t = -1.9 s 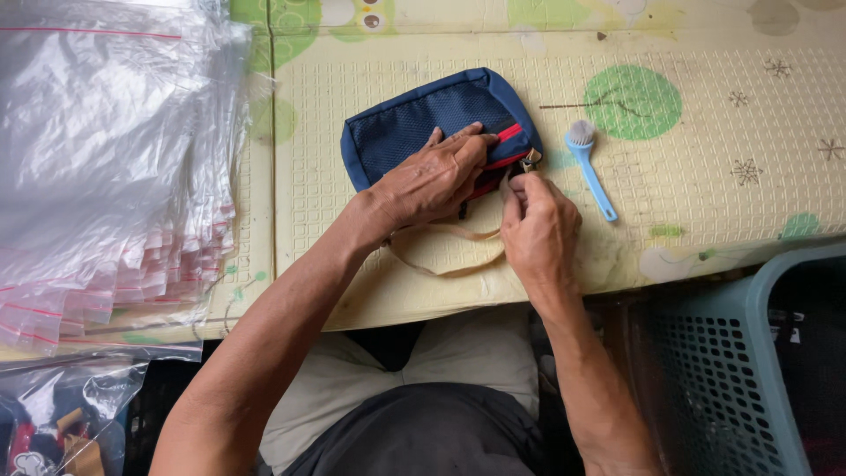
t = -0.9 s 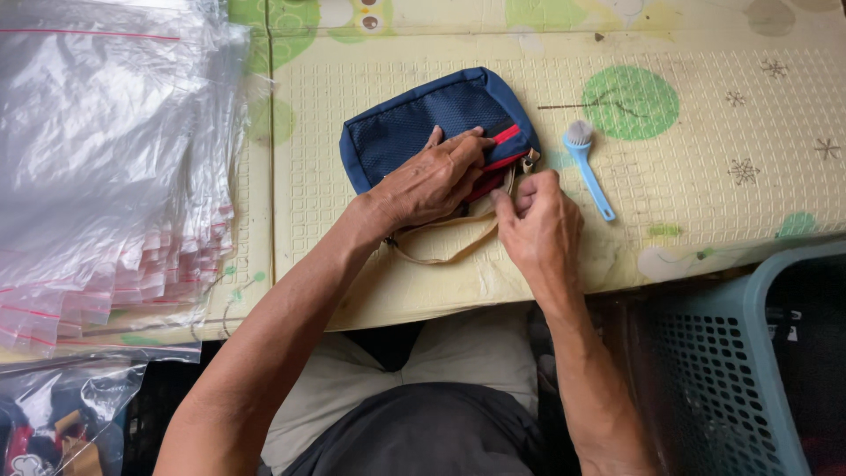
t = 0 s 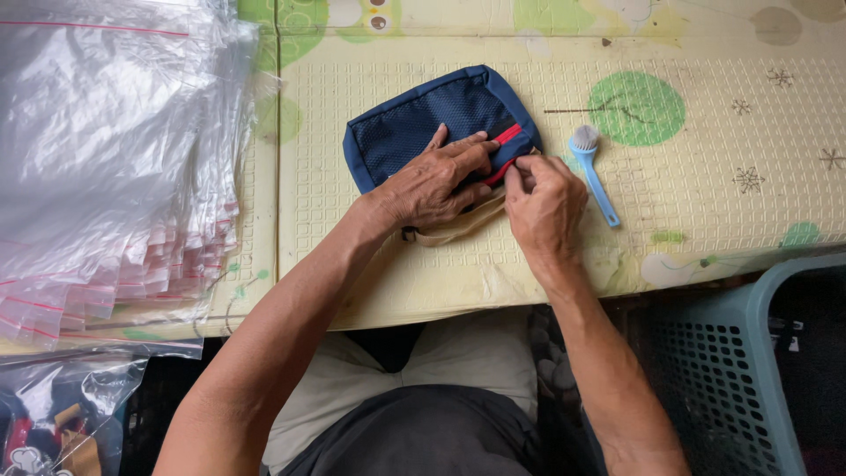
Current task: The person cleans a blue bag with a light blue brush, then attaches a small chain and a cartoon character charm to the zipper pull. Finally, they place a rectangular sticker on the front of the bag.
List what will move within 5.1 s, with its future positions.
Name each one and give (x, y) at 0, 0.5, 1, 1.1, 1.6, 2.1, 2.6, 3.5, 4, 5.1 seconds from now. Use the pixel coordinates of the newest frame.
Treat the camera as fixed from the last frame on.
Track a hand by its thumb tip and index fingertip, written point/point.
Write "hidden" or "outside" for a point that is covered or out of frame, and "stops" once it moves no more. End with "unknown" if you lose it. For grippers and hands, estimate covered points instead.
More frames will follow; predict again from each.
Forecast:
navy blue pouch with red zippers and tan strap: (442, 140) (442, 140) (441, 140) (442, 140) (441, 139) (441, 137) (440, 135) (444, 141) (434, 140) (420, 140)
left hand: (492, 192)/(489, 173) (488, 186)/(487, 177) (492, 182)/(499, 168) (490, 181)/(500, 170) (487, 180)/(507, 161) (495, 165)/(510, 161) (499, 185)/(509, 155) (504, 193)/(499, 172) (497, 187)/(490, 176) (473, 193)/(479, 171)
right hand: (513, 168)/(515, 166) (524, 163)/(535, 161) (518, 168)/(517, 167) (523, 168)/(530, 166) (527, 162)/(533, 167) (463, 205)/(473, 206) (494, 196)/(503, 190) (530, 155)/(534, 160) (527, 159)/(521, 121) (512, 154)/(516, 155)

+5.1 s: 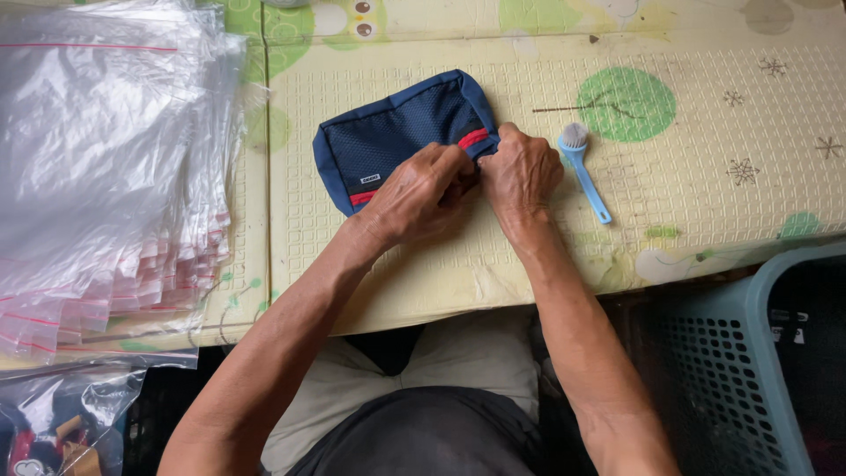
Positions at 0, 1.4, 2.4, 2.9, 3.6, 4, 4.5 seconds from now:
left hand: (462, 196)/(466, 173) (449, 198)/(484, 161) (455, 195)/(461, 195) (432, 204)/(430, 201) (382, 177)/(359, 177) (425, 122)/(398, 117) (450, 96)/(413, 88)
right hand: (500, 155)/(505, 156) (475, 186)/(487, 193) (505, 176)/(508, 177) (493, 194)/(494, 201) (453, 162)/(457, 134) (443, 170)/(455, 134) (475, 1)/outside

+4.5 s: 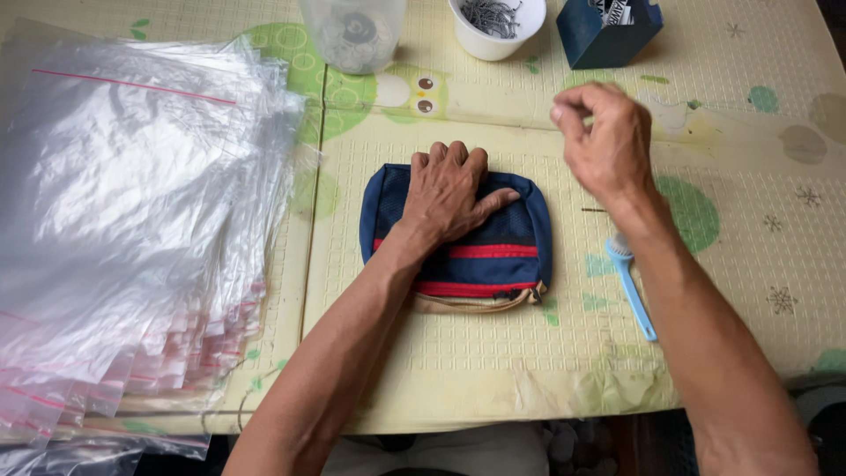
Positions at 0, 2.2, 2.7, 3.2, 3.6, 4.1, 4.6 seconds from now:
small metal chain with tag: hidden hidden (517, 28) (494, 149) (487, 162) (494, 170) (493, 169)
left hand: (516, 195)/(476, 177) (511, 185)/(473, 169) (481, 129)/(466, 134) (487, 140)/(454, 133) (480, 132)/(448, 130) (492, 138)/(460, 130) (493, 139)/(458, 134)

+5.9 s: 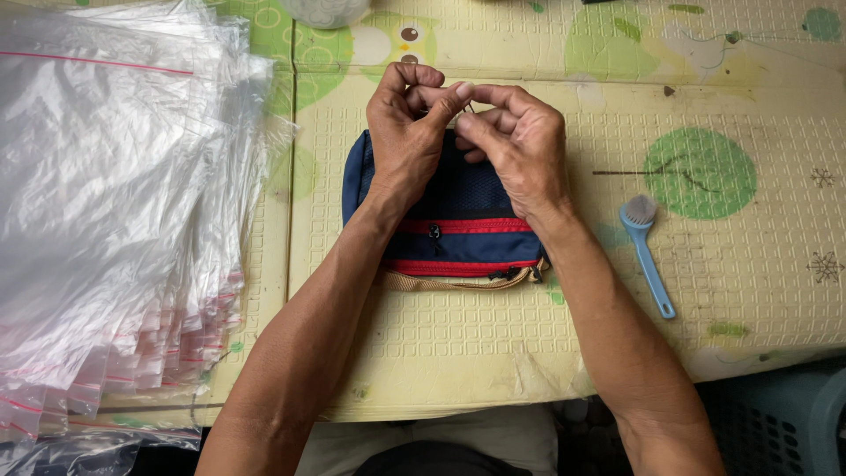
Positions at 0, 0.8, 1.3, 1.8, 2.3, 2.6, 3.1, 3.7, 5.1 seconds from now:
small metal chain with tag: (469, 108) (480, 100) (484, 107) (495, 132) (527, 274) (529, 282) (524, 282) (519, 282) (508, 279)
left hand: (467, 85)/(436, 86) (466, 84)/(438, 80) (474, 99)/(446, 86) (490, 122)/(470, 111) (499, 295)/(502, 276) (494, 278)/(491, 269) (502, 266)/(499, 266) (500, 271)/(500, 260) (491, 264)/(485, 248)
right hand: (459, 117)/(462, 96) (491, 102)/(486, 114) (485, 105)/(483, 109) (507, 133)/(508, 147) (535, 276)/(529, 282) (538, 280)/(531, 283) (533, 280)/(527, 284) (527, 281)/(522, 287) (518, 274)/(514, 283)

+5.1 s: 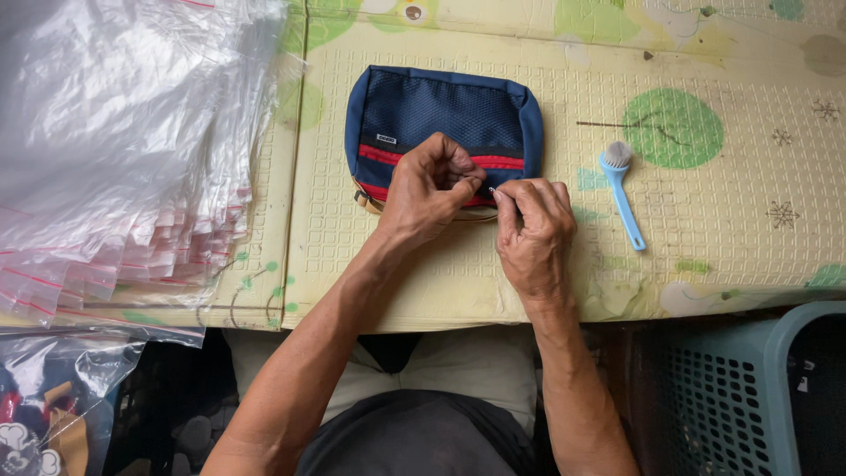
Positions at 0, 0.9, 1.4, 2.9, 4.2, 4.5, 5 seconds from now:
right hand: (501, 185)/(497, 195) (490, 185)/(489, 195) (488, 190)/(486, 200) stops

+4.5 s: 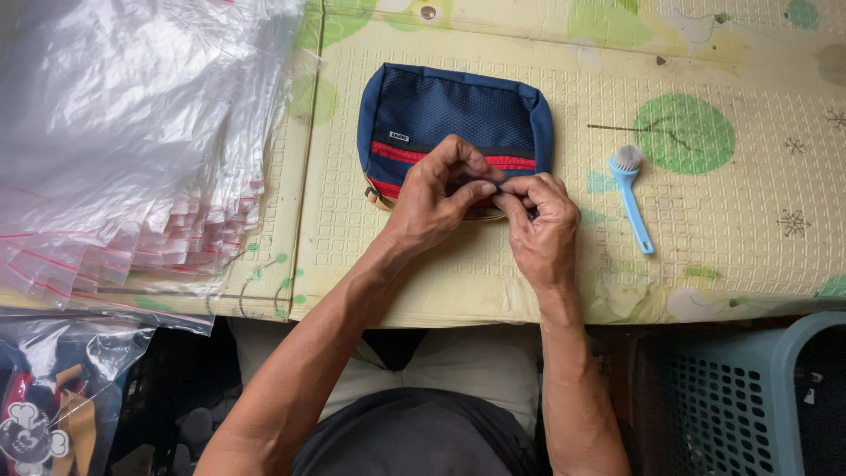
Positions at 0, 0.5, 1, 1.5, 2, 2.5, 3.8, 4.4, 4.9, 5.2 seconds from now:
small metal chain with tag: (500, 192) (503, 193) (500, 193) (503, 192) (516, 203) (517, 207) (533, 208) (527, 204) (533, 222) (531, 221)
left hand: (498, 191)/(491, 171) (494, 195)/(489, 164) (486, 196)/(483, 175) (493, 196)/(492, 174) (501, 201)/(500, 185) (498, 206)/(501, 188) (521, 215)/(515, 205) (514, 195)/(505, 194) stops
right hand: (498, 191)/(497, 191) (497, 193)/(499, 193) (497, 193)/(502, 191) (501, 193)/(504, 190) (511, 212)/(519, 198) (523, 203)/(527, 202) (542, 204)/(541, 209) (528, 209)/(532, 195) (521, 199)/(522, 203) (522, 200)/(519, 199)

